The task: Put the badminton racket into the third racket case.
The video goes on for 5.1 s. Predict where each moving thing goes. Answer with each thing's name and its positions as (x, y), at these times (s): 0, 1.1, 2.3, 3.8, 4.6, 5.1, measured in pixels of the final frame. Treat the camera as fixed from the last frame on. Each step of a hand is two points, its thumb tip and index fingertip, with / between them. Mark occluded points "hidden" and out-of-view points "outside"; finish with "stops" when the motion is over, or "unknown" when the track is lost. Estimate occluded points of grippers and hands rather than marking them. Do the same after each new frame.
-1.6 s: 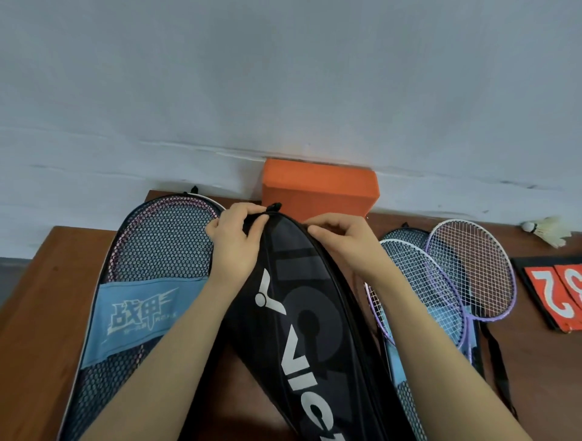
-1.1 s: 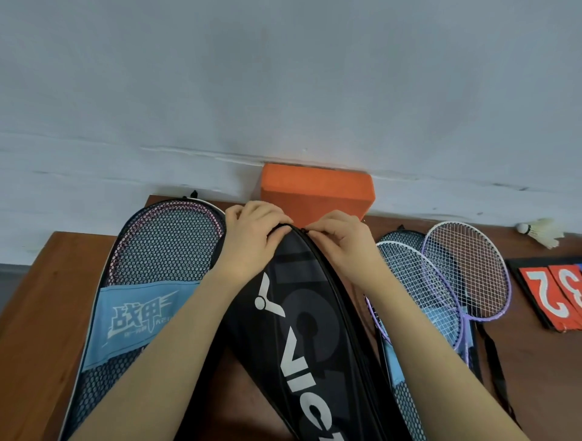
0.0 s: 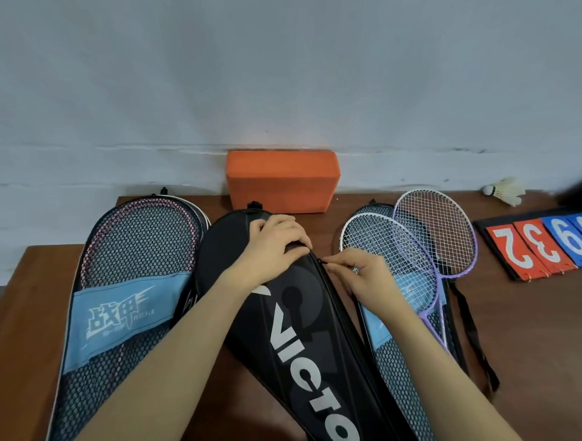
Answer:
black Victor racket case: (316, 382) (329, 405) (330, 400) (367, 394) (360, 371) (340, 365)
left hand: (308, 248)/(311, 248) (342, 305)/(340, 307) (385, 399)/(374, 400) outside outside/(481, 419) outside/(366, 426)
right hand: (328, 265)/(319, 259) (378, 371)/(368, 369) outside outside outside (454, 436)/(442, 392)

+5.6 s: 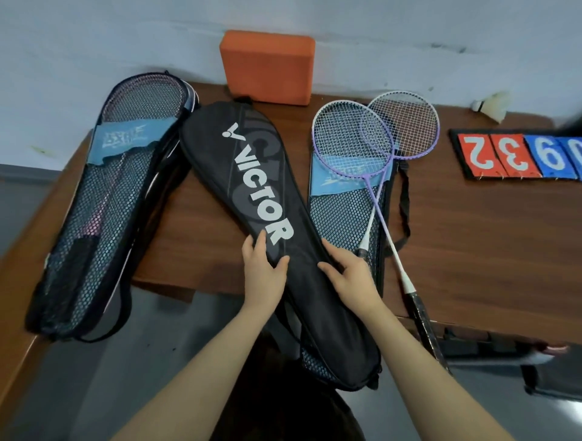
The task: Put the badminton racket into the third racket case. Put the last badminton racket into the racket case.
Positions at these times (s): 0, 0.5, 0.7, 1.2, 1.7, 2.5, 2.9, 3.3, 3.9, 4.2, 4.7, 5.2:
black Victor racket case: (275, 227) (254, 206) (217, 192) (148, 197) (156, 207) (139, 212) (102, 189) stops
purple and white badminton racket: (377, 207) (377, 207) (377, 207) (377, 207) (377, 207) (377, 207) (377, 207) (365, 215) (349, 211) (366, 197) (375, 197) (392, 193)
purple and white badminton racket: (381, 186) (381, 186) (381, 186) (381, 186) (381, 186) (381, 186) (381, 186) (381, 186) (381, 186) (381, 186) (381, 186) (396, 182)
left hand: (285, 255)/(261, 227) (213, 229)/(206, 197) (148, 208)/(143, 174) (56, 190)/(55, 162) (63, 205)/(65, 180) (101, 208)/(115, 201) (276, 222)/(280, 209) (316, 240)/(312, 216) (314, 239)/(312, 216) (314, 237)/(312, 214) (316, 225)/(314, 207) (315, 226)/(313, 207)
right hand: (319, 263)/(322, 237) (258, 246)/(267, 224) (192, 232)/(203, 210) (70, 207)/(85, 181) (92, 205)/(103, 182) (156, 212)/(167, 201) (335, 236)/(345, 228) (377, 245)/(375, 227) (345, 226)/(354, 220) (365, 214)/(366, 207) (352, 211)/(376, 202) (394, 220)/(398, 204)

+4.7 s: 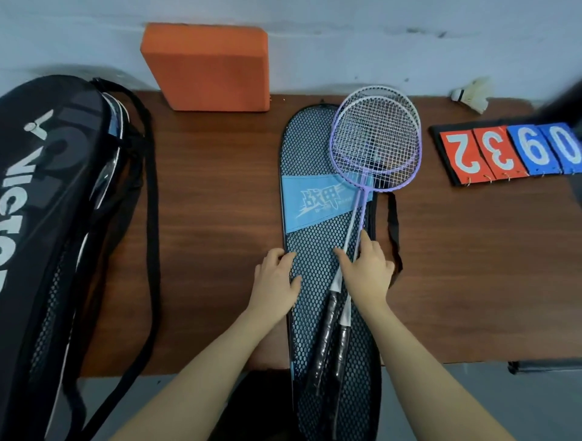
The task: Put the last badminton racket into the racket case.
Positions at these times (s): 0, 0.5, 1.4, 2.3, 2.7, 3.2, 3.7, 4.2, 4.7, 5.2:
blue mesh racket case: (326, 259) (330, 263) (352, 268) (374, 269) (369, 264) (363, 250) (361, 246) (380, 262) (385, 257) (388, 243)
purple and white badminton racket: (361, 223) (379, 219) (439, 235) (450, 227) (436, 215) (430, 215) (442, 217) (467, 232) (467, 269) (462, 277)
purple and white badminton racket: (356, 209) (384, 205) (441, 224) (452, 221) (438, 209) (430, 210) (442, 212) (468, 229) (468, 266) (462, 273)
left hand: (299, 271)/(293, 246) (298, 270)/(292, 245) (375, 258)/(373, 232) (399, 220)/(391, 199) (387, 212)/(379, 184) (368, 201)/(372, 189) (370, 195)/(370, 176) (382, 204)/(383, 183) (394, 194)/(382, 169) (412, 208)/(403, 166)
right hand: (338, 247)/(364, 230) (387, 255)/(389, 234) (457, 273)/(457, 258) (475, 259)/(473, 238) (459, 236)/(455, 223) (443, 228)/(442, 220) (460, 236)/(460, 211) (492, 262)/(495, 226) (507, 304)/(498, 265) (503, 307)/(500, 276)

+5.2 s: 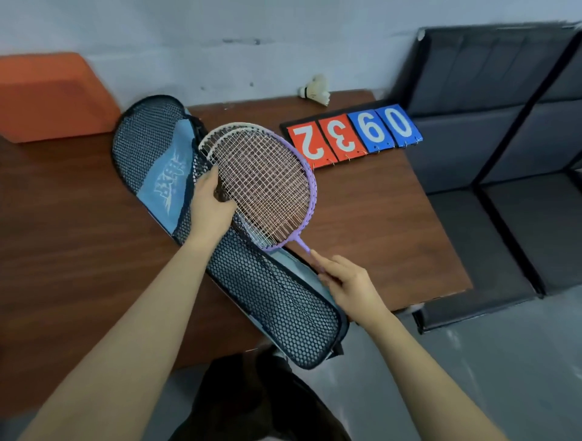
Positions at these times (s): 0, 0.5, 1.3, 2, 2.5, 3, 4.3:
blue mesh racket case: (223, 236) (229, 245) (175, 238) (181, 245) (190, 259) (172, 273) (169, 287)
purple and white badminton racket: (312, 255) (292, 257) (227, 220) (235, 234) (235, 234) (218, 246) (211, 252)
purple and white badminton racket: (309, 251) (290, 258) (223, 220) (232, 233) (232, 233) (222, 245) (190, 242)
left hand: (232, 200)/(215, 162) (236, 221)/(230, 180) (184, 248)/(181, 216) (235, 277)/(213, 251) (252, 323)/(249, 299) (225, 347)/(227, 316) (224, 367)/(225, 335)
right hand: (324, 273)/(312, 245) (294, 271)/(286, 250) (214, 226)/(212, 217) (274, 271)/(266, 265) (325, 323)/(318, 333) (279, 377)/(267, 354) (255, 370)/(256, 365)

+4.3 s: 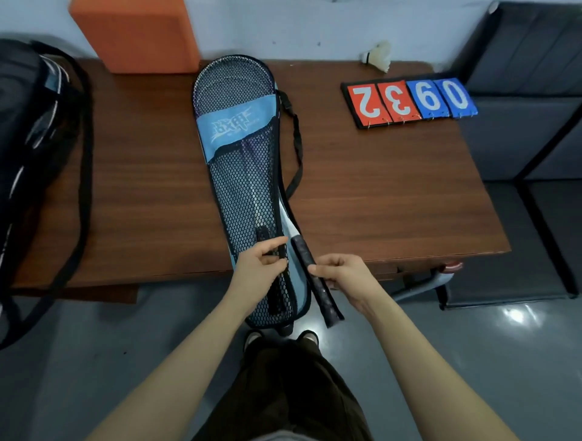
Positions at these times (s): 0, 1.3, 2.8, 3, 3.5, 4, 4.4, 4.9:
blue mesh racket case: (249, 186) (241, 184) (269, 176) (260, 166) (249, 172) (250, 168) (252, 154) (238, 131)
purple and white badminton racket: (271, 182) (257, 175) (258, 169) stops
left hand: (285, 261)/(288, 236) (281, 256)/(279, 232) (259, 158)/(250, 138) (246, 154)/(240, 142) (238, 157)/(235, 157) (247, 107)/(251, 100) (252, 98)/(251, 96) (235, 69)/(236, 74)
right hand: (309, 271)/(310, 268) (292, 276)/(295, 273) (278, 163)/(286, 139) (273, 160)/(277, 143) (274, 138)/(274, 136) (264, 101)/(269, 97) (258, 98)/(262, 94) (247, 84)/(242, 72)

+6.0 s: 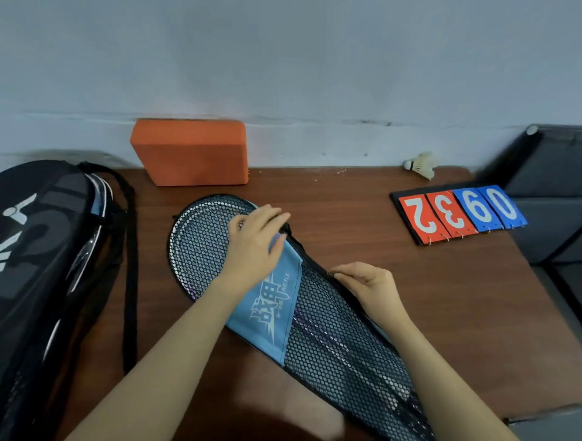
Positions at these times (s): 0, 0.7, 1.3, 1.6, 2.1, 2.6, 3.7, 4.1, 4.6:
blue mesh racket case: (300, 323) (298, 327) (330, 351) (334, 333) (355, 338) (366, 340) (353, 321) (333, 317) (328, 335)
left hand: (282, 233)/(286, 221) (301, 264)/(304, 252) (346, 297)/(348, 299) (347, 284)/(349, 284) (418, 335)/(416, 337) (422, 324)/(419, 320) (414, 349)/(388, 325) (367, 350)/(320, 333) (316, 356)/(285, 335)
right hand: (337, 278)/(331, 273) (367, 313)/(360, 311) (395, 340)/(389, 337) (443, 349)/(437, 346) (455, 356)/(448, 354) (513, 375)/(507, 372) (468, 354)/(463, 325) (418, 332)/(409, 319) (363, 326)/(353, 300)

